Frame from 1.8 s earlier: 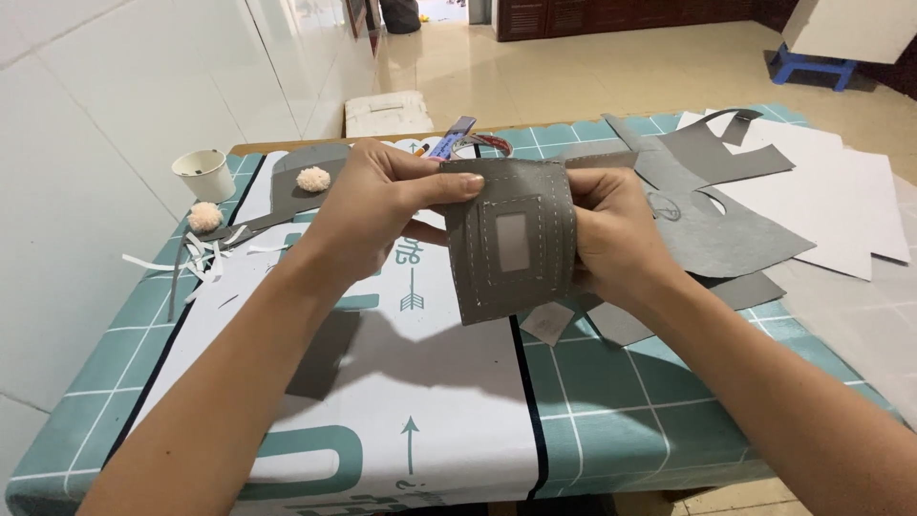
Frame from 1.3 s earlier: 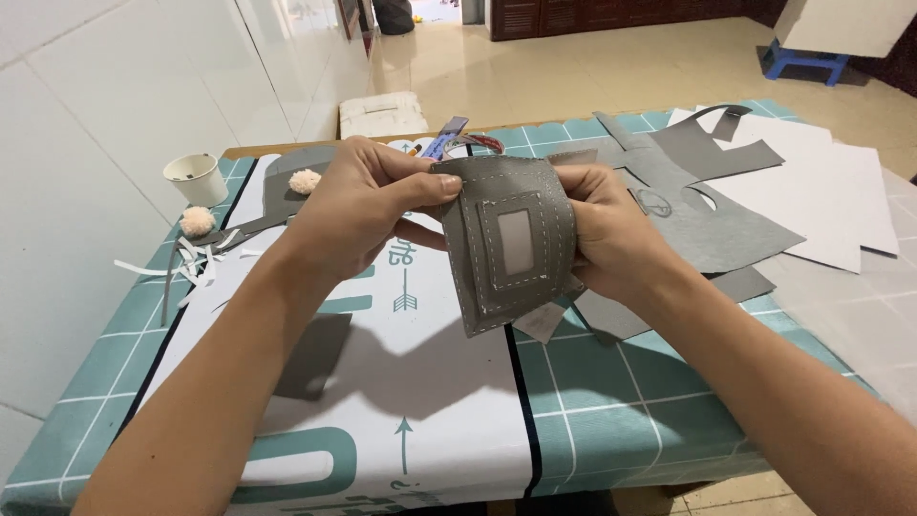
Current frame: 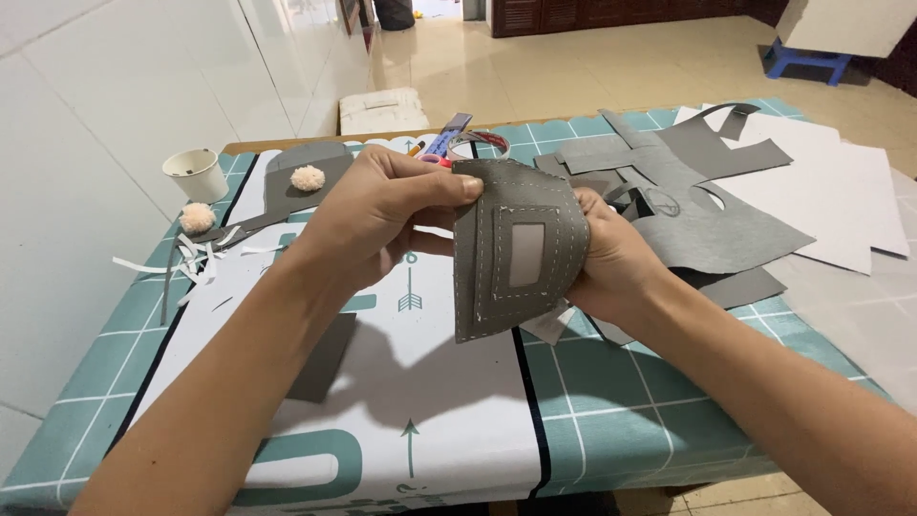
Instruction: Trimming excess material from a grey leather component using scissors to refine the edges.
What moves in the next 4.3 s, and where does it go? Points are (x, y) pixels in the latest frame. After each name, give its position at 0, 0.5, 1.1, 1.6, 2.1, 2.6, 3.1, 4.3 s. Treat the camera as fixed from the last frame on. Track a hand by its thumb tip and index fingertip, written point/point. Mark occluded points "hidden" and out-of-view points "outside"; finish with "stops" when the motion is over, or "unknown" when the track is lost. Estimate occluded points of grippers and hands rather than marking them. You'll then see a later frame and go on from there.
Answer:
left hand: (482, 187)/(491, 179) (485, 188)/(490, 199) (492, 197)/(495, 206) (492, 181)/(493, 177) (484, 181)/(494, 178) (477, 183)/(486, 189) (479, 182)/(484, 176) (481, 201)/(489, 218)
right hand: (515, 220)/(516, 225) (510, 225)/(513, 232) (509, 229)/(515, 236) (516, 222)/(522, 230) (523, 207)/(529, 208) (522, 201)/(524, 206) (530, 197)/(528, 190) (533, 222)/(533, 229)

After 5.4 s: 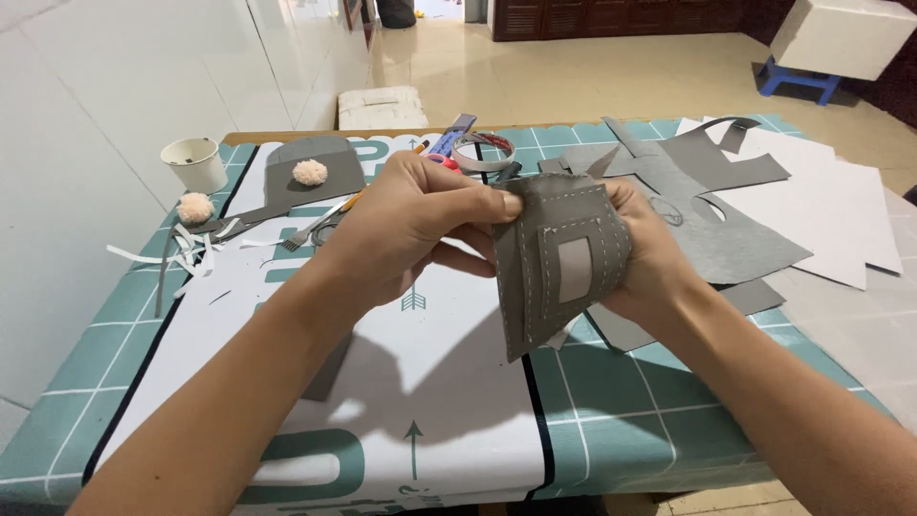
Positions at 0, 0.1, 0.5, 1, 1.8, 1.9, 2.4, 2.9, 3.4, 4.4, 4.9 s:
grey stitched leather wallet piece with window: (567, 265) (566, 261) (565, 259) (567, 268) (525, 235) (516, 230) (533, 221) (541, 219) (538, 225) (545, 249) (556, 260)
left hand: (516, 204)/(514, 230) (515, 198)/(515, 221) (513, 193)/(516, 218) (516, 207)/(517, 229) (488, 160)/(500, 170) (493, 152)/(500, 149) (486, 172)/(505, 109) (510, 175)/(508, 153) (499, 181)/(504, 157) (495, 199)/(500, 179) (503, 212)/(516, 201)
right hand: (555, 215)/(568, 235) (555, 215)/(561, 233) (554, 218)/(563, 229) (553, 221)/(546, 234) (530, 224)/(531, 238) (511, 210)/(523, 236) (531, 192)/(527, 205) (529, 188)/(531, 219) (534, 187)/(546, 231) (540, 202)/(541, 216) (561, 214)/(562, 233)

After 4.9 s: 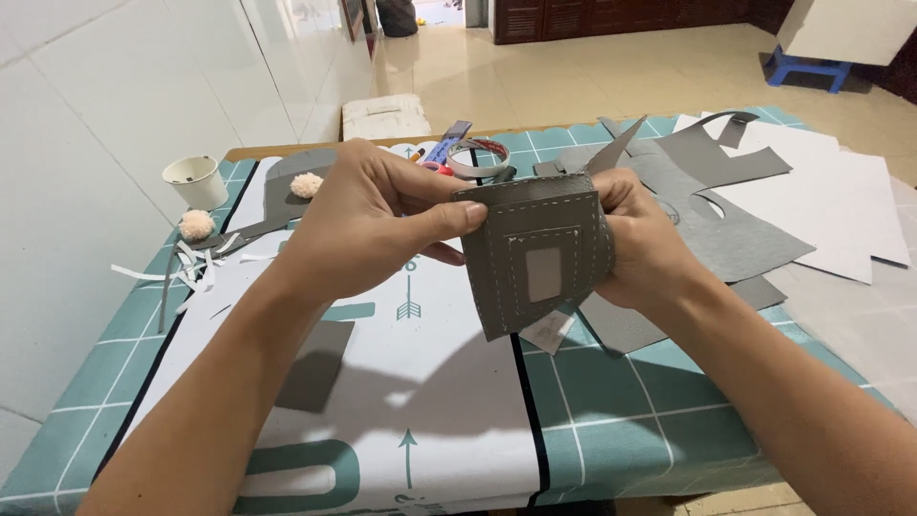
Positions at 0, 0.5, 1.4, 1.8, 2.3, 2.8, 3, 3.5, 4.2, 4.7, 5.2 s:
grey stitched leather wallet piece with window: (540, 262) (544, 268) (545, 272) (548, 280) (551, 281) (555, 285) (556, 279) (552, 265) (551, 276) (543, 263) (543, 273)
left hand: (483, 216)/(497, 205) (487, 217)/(500, 205) (489, 212)/(499, 211) (492, 217)/(503, 222) (495, 221)/(503, 228) (502, 228)/(512, 234) (497, 224)/(509, 234) (495, 213)/(511, 219) (502, 224)/(512, 230) (492, 208)/(503, 220) (502, 228)/(509, 204)
right hand: (546, 215)/(547, 234) (542, 225)/(558, 248) (543, 232)/(555, 252) (553, 227)/(590, 265) (546, 231)/(563, 263) (536, 237)/(553, 262) (533, 229)/(550, 249) (532, 226)/(520, 223) (542, 230)/(554, 244) (544, 226)/(556, 242) (544, 231)/(557, 251)

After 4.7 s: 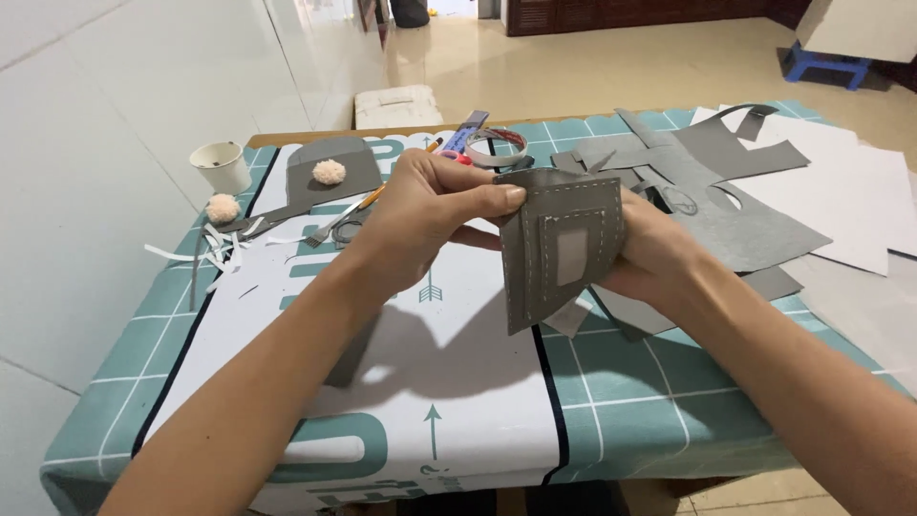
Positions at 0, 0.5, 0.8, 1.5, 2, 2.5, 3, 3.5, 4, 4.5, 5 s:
grey stitched leather wallet piece with window: (566, 252) (565, 262) (570, 269) (569, 262) (552, 247) (555, 259) (558, 228) (534, 221) (546, 259) (543, 259) (548, 248)
left hand: (521, 196)/(530, 208) (530, 216)/(534, 194) (535, 223)/(539, 200) (535, 219)/(536, 194) (512, 198)/(515, 183) (526, 211)/(525, 202) (527, 180)/(532, 176) (527, 192)/(514, 180) (531, 222)/(526, 215) (519, 223)/(517, 223) (514, 216)/(515, 217)
right hand: (566, 217)/(578, 232) (566, 222)/(578, 241) (573, 231)/(586, 251) (565, 213)/(577, 234) (546, 206)/(554, 225) (564, 198)/(548, 228) (548, 188)/(532, 205) (553, 162)/(562, 138) (532, 184)/(527, 187) (527, 182)/(532, 193) (521, 186)/(521, 176)

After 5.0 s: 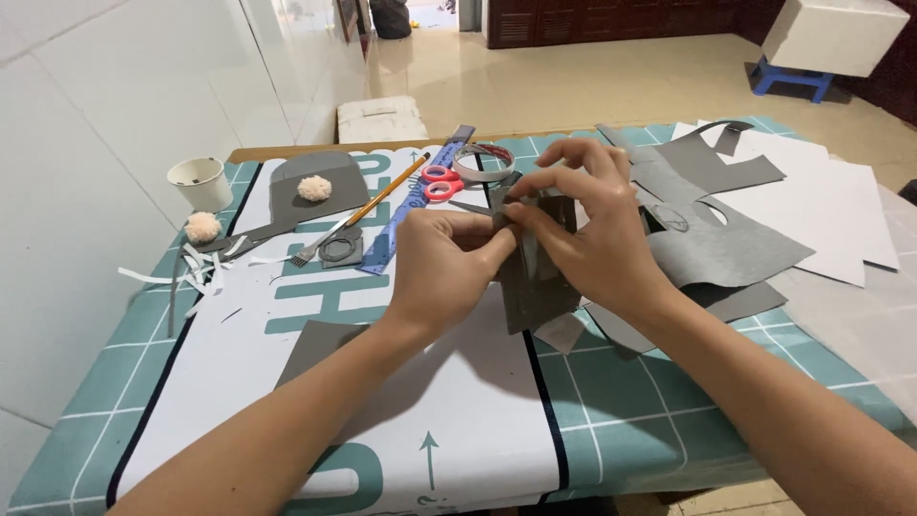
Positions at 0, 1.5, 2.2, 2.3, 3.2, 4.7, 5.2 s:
grey stitched leather wallet piece with window: (540, 264) (399, 146) (462, 183) (487, 211) (500, 224) (512, 227) (516, 229)
sewing needle with thread: hidden (516, 223) (563, 154) (562, 164) (508, 196) (518, 200) (519, 199)
left hand: (505, 232)/(506, 233) (356, 112)/(352, 113) (422, 117)/(418, 117) (460, 148)/(454, 140) (489, 173)/(480, 165) (509, 180)/(499, 171) (518, 182)/(510, 172)
right hand: (513, 203)/(514, 194) (540, 223)/(518, 242) (568, 182)/(541, 168) (573, 173)/(549, 166) (515, 205)/(499, 216) (523, 208)/(510, 220) (527, 206)/(511, 215)

